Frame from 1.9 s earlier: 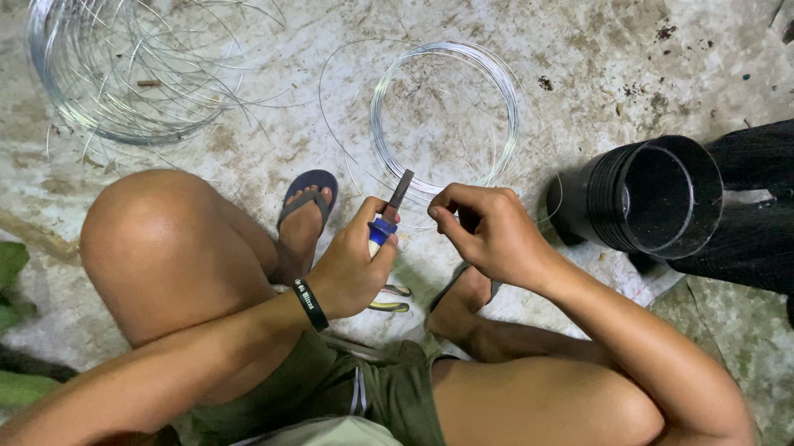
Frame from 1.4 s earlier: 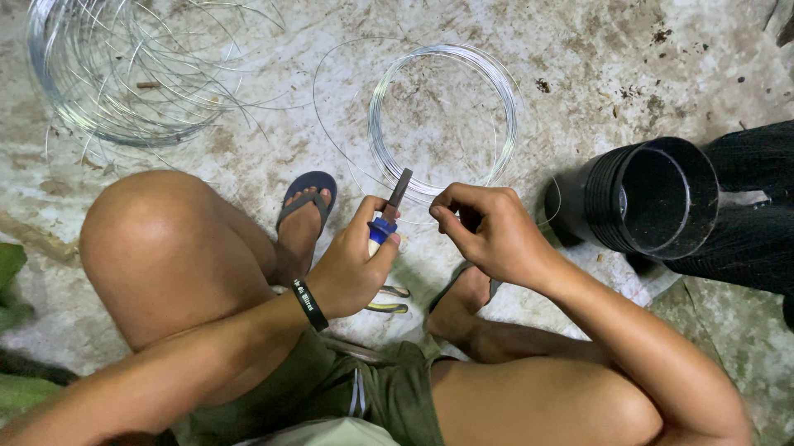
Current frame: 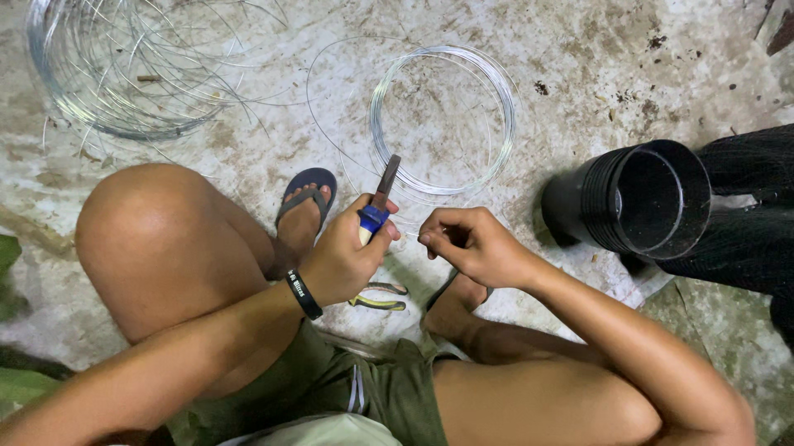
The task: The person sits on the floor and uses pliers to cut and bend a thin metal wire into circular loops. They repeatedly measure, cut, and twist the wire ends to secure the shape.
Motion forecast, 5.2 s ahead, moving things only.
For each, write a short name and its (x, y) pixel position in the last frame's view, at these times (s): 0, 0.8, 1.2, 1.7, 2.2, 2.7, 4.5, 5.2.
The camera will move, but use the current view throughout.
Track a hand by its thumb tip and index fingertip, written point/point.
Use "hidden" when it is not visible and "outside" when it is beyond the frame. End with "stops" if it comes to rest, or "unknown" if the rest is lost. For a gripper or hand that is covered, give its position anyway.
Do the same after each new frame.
blue-handled pliers: (377, 208) (377, 211) (378, 215) (378, 216) (375, 216) (374, 217) (394, 201) (390, 216)
thin cut wire piece: (422, 237) (424, 251) (463, 261) (459, 259) (453, 259) (566, 194) hidden (392, 146)
right hand: (424, 241)/(429, 249) (426, 233)/(426, 241) (452, 223)/(453, 207) (459, 282)/(462, 284) (454, 289)/(461, 282) (583, 214)/(580, 214) outside (381, 176)/(391, 180)

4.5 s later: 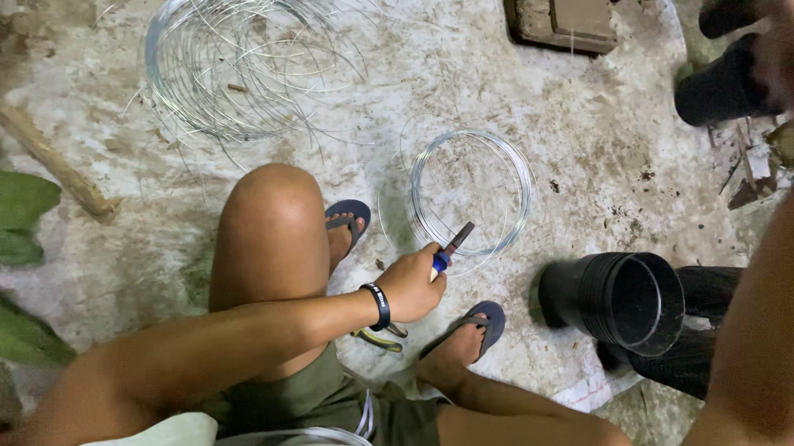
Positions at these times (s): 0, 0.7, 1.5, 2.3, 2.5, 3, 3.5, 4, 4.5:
blue-handled pliers: (447, 254) (444, 265) (375, 357) stops
thin cut wire piece: hidden (462, 214) (478, 238) (474, 206) (472, 206) (483, 206) (485, 189) (481, 178) (490, 179)
thin cut wire piece: hidden hidden hidden hidden hidden hidden (273, 121) (277, 181) (257, 153)
left hand: (441, 275)/(438, 264) (440, 285)/(434, 270) (387, 288)/(387, 284) (367, 34)/(329, 23) (373, 4)/outside (399, 155)/(393, 152) (272, 146)/(262, 133) (277, 141)/(281, 133) (270, 158)/(274, 147)
right hand: (677, 24)/(678, 23) (449, 234)/(453, 238) (483, 253)/(490, 256) (494, 245)/(500, 249) (495, 245)/(501, 251) (499, 242)/(505, 250) (506, 235)/(513, 241) (503, 219)/(507, 228) (511, 221)/(514, 229)

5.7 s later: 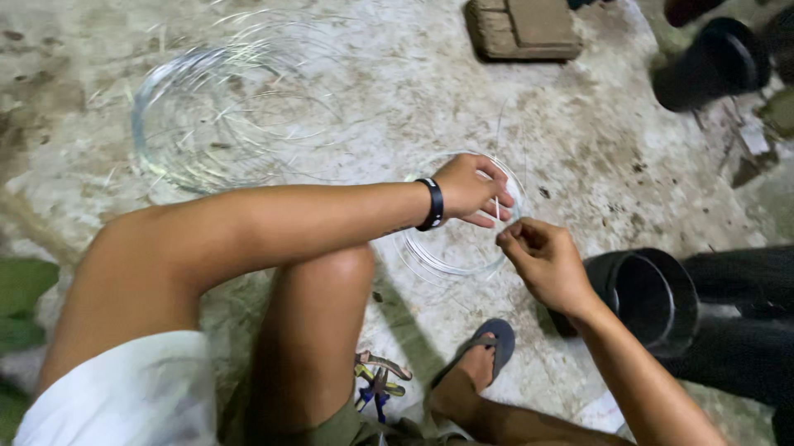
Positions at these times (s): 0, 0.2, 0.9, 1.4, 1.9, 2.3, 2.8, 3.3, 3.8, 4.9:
thin cut wire piece: (522, 198) (540, 206) (597, 202) (522, 234) (515, 205) (507, 204) (548, 250) (569, 225) (534, 233) (547, 244)
thin cut wire piece: (498, 192) (491, 205) (523, 232) (522, 228) (514, 208) (507, 200) (511, 200) (530, 225) (529, 227) (542, 237)
left hand: (502, 181)/(503, 183) (496, 192)/(501, 188) (516, 249)/(523, 251) (515, 243)/(519, 246) (516, 216)/(521, 219) (513, 209)/(520, 212) (511, 212)/(522, 209) (515, 246)/(525, 248) (516, 250)/(514, 256) (517, 269)/(519, 273)
right hand: (500, 235)/(503, 245) (544, 234)/(535, 235) (615, 187)/(609, 183) (595, 192)/(581, 186) (450, 289)/(449, 262) (454, 292)/(450, 287) (537, 263)/(529, 263) (594, 208)/(581, 207) (577, 209)/(563, 206) (620, 194)/(614, 185)

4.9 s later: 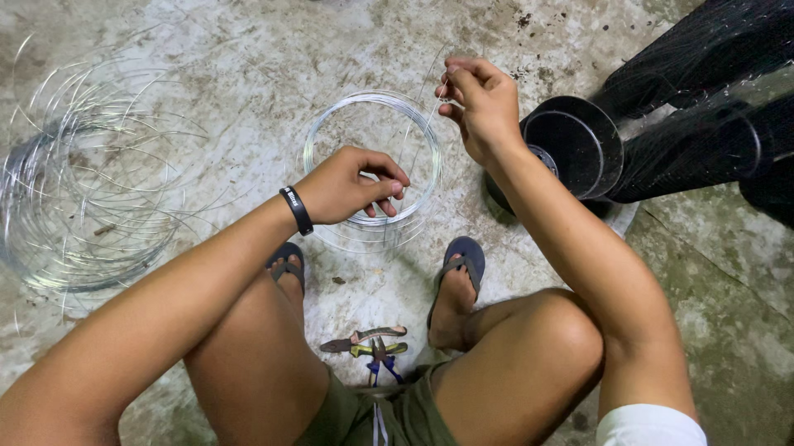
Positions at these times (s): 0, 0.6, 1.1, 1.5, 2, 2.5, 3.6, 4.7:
thin cut wire piece: (416, 149) (412, 140) (412, 141) (412, 141) (408, 141) (405, 143) stops
right hand: (453, 70)/(447, 63) (430, 107)/(427, 97) (425, 114)/(426, 105) (425, 107)/(427, 98) (420, 113)/(422, 104) (414, 116)/(414, 108) (401, 132)/(396, 122) (410, 156)/(411, 102)

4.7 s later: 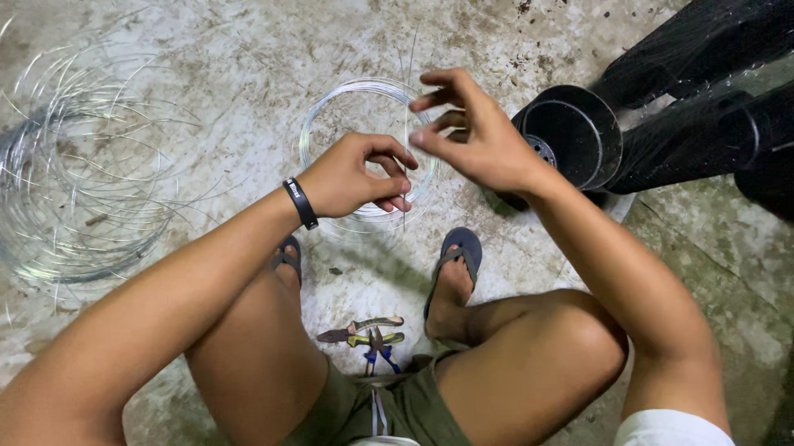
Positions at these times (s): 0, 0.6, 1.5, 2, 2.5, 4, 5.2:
thin cut wire piece: (407, 134) (410, 123) (408, 125) (404, 122) (400, 123) (401, 117) (402, 124)
thin cut wire piece: (406, 136) (409, 126) (407, 128) (403, 125) (399, 126) (400, 119) (402, 126)
left hand: (405, 183)/(410, 173) (410, 172)/(418, 157) (405, 168)/(416, 157) (407, 166)/(412, 155) (405, 167)/(411, 156) (405, 161)/(413, 143) (407, 177)/(416, 146)
right hand: (416, 145)/(417, 89) (413, 221)/(403, 140) (415, 218)/(401, 173) (420, 217)/(408, 206) (414, 231)/(404, 209) (416, 203)/(431, 179) (424, 201)/(422, 205)

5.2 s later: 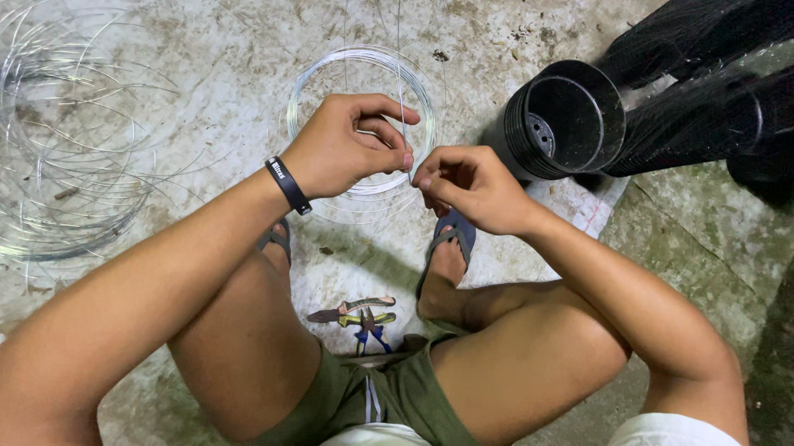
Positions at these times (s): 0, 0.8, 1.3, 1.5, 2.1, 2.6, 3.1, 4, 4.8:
thin cut wire piece: (402, 99) (393, 99) (392, 99) (391, 96) (385, 86) (377, 86) (380, 77) (337, 117) (325, 139)
thin cut wire piece: (402, 102) (393, 102) (392, 101) (391, 99) (385, 89) (377, 89) (380, 80) (335, 120) (323, 142)
left hand: (406, 158)/(416, 124) (403, 151)/(405, 124) (402, 151)/(404, 122) (400, 148)/(402, 122) (389, 109)/(395, 117) (380, 101)/(380, 103) (377, 92)/(380, 96) (344, 133)/(348, 135) (296, 166)/(297, 173)
right hand: (423, 184)/(421, 187) (413, 184)/(415, 186) (420, 170)/(414, 185) (409, 180)/(411, 184) (396, 183)/(400, 184) (386, 179)/(388, 181) (378, 175)/(383, 178) (347, 122)/(342, 109) (345, 126)/(361, 137)

